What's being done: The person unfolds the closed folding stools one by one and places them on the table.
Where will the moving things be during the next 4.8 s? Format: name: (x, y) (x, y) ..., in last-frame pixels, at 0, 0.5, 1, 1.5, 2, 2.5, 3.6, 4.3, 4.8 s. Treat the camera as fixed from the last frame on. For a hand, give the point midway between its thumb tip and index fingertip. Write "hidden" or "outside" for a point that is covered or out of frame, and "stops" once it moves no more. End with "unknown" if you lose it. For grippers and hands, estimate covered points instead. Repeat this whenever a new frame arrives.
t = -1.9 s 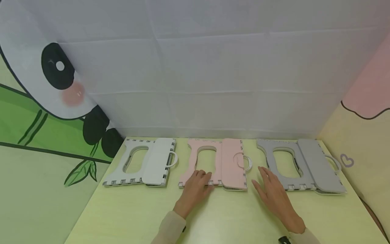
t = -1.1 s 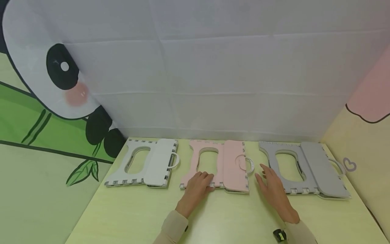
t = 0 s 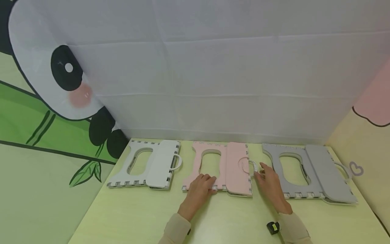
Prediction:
pink and white folding stool: (225, 167) (225, 168) (225, 167) (226, 168) (227, 168) (228, 167) (231, 166) (232, 164) (233, 163)
left hand: (210, 186) (210, 186) (210, 187) (211, 186) (212, 187) (214, 187) (218, 186) stops
right hand: (252, 167) (249, 167) (249, 166) (249, 166) (251, 165) (253, 163) (257, 157) (259, 153) (259, 151)

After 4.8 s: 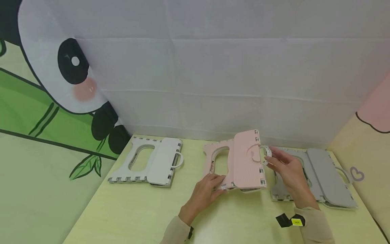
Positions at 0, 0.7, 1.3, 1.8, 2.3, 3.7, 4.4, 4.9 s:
pink and white folding stool: (235, 163) (237, 160) (238, 158) (239, 157) (238, 155) (239, 152) stops
left hand: (221, 184) (222, 184) (223, 183) (223, 182) (223, 181) (227, 180) stops
right hand: (262, 152) (261, 148) (261, 143) (259, 139) (256, 136) (247, 128) (241, 127) (237, 126)

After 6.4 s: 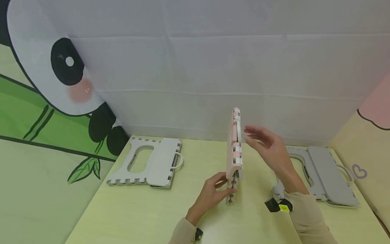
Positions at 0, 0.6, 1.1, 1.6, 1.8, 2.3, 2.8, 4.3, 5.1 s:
right hand: (241, 134) (243, 144) (244, 152) (245, 160) (244, 163) (241, 171) (238, 178) (230, 185) (229, 185)

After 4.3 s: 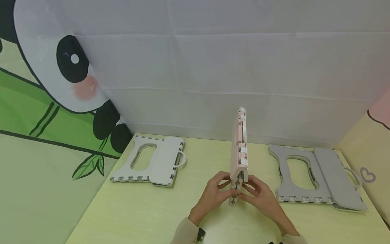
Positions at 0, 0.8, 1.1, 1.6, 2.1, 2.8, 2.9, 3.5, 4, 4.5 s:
left hand: (232, 184) (231, 184) (231, 185) (229, 184) (227, 184) (226, 183) (226, 183) (224, 181) (222, 181) (220, 180)
right hand: (233, 185) (232, 185) (232, 186) (234, 186) (237, 186) (241, 185) (241, 185) (244, 185) (246, 184) (247, 185)

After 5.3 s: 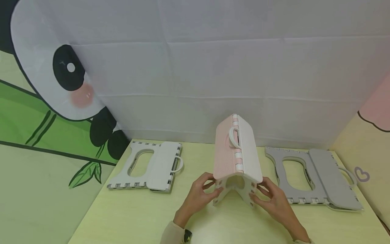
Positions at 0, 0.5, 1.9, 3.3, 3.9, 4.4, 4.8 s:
left hand: (215, 183) (214, 184) (211, 184) (210, 181) (205, 176) (206, 174) (211, 173)
right hand: (246, 187) (247, 187) (249, 186) (252, 186) (258, 182) (260, 178) (260, 175)

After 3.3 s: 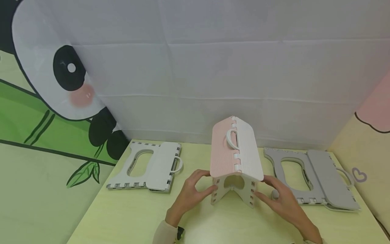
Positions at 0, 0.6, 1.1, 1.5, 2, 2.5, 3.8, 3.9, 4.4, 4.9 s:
left hand: (209, 181) (204, 176) (205, 174) (210, 173) (217, 171) (218, 172) (213, 173) stops
right hand: (251, 186) (256, 182) (259, 179) (258, 175) (251, 176) stops

